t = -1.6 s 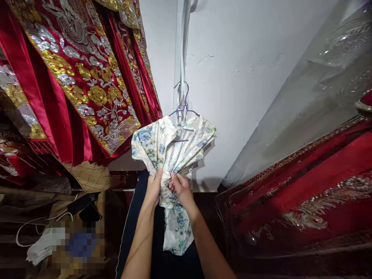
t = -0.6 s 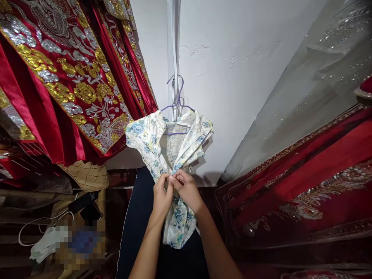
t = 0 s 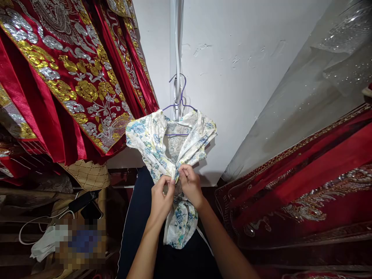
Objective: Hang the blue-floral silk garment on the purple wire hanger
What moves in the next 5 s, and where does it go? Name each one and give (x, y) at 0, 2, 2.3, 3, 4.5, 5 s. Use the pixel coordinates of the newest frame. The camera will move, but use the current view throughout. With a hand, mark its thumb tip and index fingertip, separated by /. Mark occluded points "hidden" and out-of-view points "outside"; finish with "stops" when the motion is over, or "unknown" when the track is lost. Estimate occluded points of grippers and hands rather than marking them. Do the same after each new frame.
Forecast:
white blue-floral silk garment: (174, 169) (180, 190) (185, 185) (181, 177) (194, 163) (178, 213)
purple wire hanger: (180, 110) (180, 110) (180, 110) (180, 110) (186, 100) (171, 127)
left hand: (174, 181)/(174, 187) (178, 142)/(180, 143) unknown
right hand: (180, 170)/(179, 171) (180, 142)/(171, 155) (189, 146)/(191, 142) (191, 121)/(187, 128) (231, 96)/(218, 109) (186, 172)/(176, 149)

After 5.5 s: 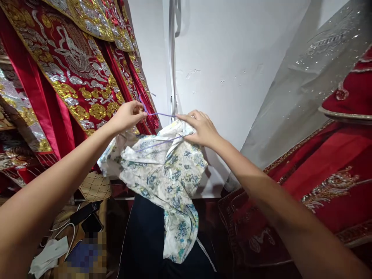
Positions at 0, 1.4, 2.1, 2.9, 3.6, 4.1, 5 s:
white blue-floral silk garment: (169, 177) (175, 180) (178, 175) (176, 177) (178, 176) (177, 174) (173, 177)
purple wire hanger: (154, 120) (168, 123) stops
left hand: (149, 116)/(147, 111) (177, 190)/(178, 193) (180, 189)/(180, 184) (175, 188)/(178, 188) (177, 181)/(183, 181) (168, 144)/(170, 146) (166, 132)/(164, 135)
right hand: (186, 135)/(177, 117) (180, 192)/(181, 185) (178, 193)/(178, 197) (176, 199)/(184, 206) (177, 195)/(186, 205) (173, 203)/(185, 211) (172, 133)/(173, 136)

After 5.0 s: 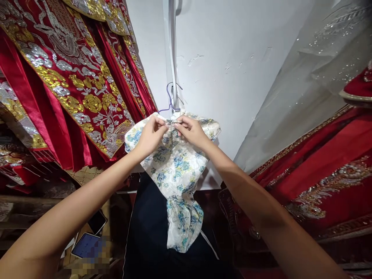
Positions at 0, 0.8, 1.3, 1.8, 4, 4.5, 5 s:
white blue-floral silk garment: (177, 170) (180, 171) (182, 173) (185, 163) (188, 211) (178, 184) (178, 180)
left hand: (168, 124)/(167, 127) (172, 124)/(169, 130) (176, 150)/(170, 153) (157, 125)/(157, 124) (175, 158)/(194, 173) (149, 159)/(141, 161) (150, 146)/(142, 146)
right hand: (175, 125)/(175, 128) (174, 122)/(176, 128) (191, 99)/(191, 108) (237, 128)/(257, 132) (189, 203)/(180, 188) (198, 135)/(188, 124) (203, 136)/(201, 140)

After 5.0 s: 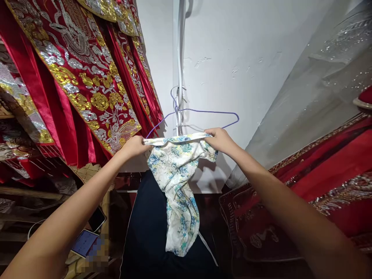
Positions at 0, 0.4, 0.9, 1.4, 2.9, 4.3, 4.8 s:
white blue-floral silk garment: (179, 182) (181, 184) (179, 186) (179, 185) (187, 167) (184, 166) (177, 176)
purple wire hanger: (183, 119) (185, 118) (185, 119) (185, 117) (177, 111) (196, 102) (181, 115)
left hand: (152, 147)/(144, 147) (149, 153)/(146, 146) (157, 134)/(155, 127) (155, 128)/(163, 123) (153, 126)/(151, 128) (142, 135)/(160, 140) (161, 169)/(161, 164)
right hand: (206, 140)/(204, 143) (206, 142)/(205, 145) (203, 146)/(201, 148) (213, 141)/(208, 124) unknown

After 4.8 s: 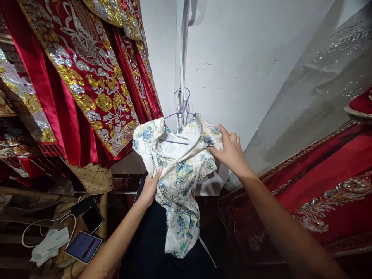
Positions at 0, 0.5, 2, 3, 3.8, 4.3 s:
white blue-floral silk garment: (177, 177) (177, 175) (186, 174) (181, 176) (188, 200) (181, 190)
left hand: (161, 170)/(161, 165) (176, 183)/(174, 176) (186, 131)/(188, 128) unknown
right hand: (210, 147)/(221, 126) (178, 164)/(179, 170) (192, 128)/(188, 133) (183, 159)/(183, 167) (185, 169)/(181, 161) (194, 144)/(192, 146)

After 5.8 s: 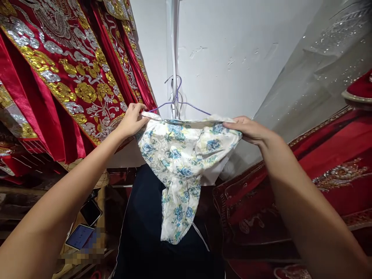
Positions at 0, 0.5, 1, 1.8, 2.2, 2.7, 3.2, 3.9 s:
white blue-floral silk garment: (183, 167) (180, 159) (188, 160) (174, 167) (177, 171) (176, 170) stops
purple wire hanger: (177, 108) (175, 102) (185, 95) (162, 105) (172, 114) (171, 111) stops
left hand: (148, 119)/(147, 113) (141, 114)/(142, 115) (163, 100)/(162, 100) (150, 102)/(148, 98) (155, 125)/(149, 117) (163, 133)/(162, 133) (172, 153)/(168, 151) (174, 173)/(175, 168)
right hand: (219, 121)/(216, 128) (230, 125)/(213, 128) (240, 126)/(228, 131) (187, 124)/(183, 100) (199, 135)/(196, 110) (190, 132)/(193, 119) (178, 156)/(179, 156) (171, 170)/(173, 179)

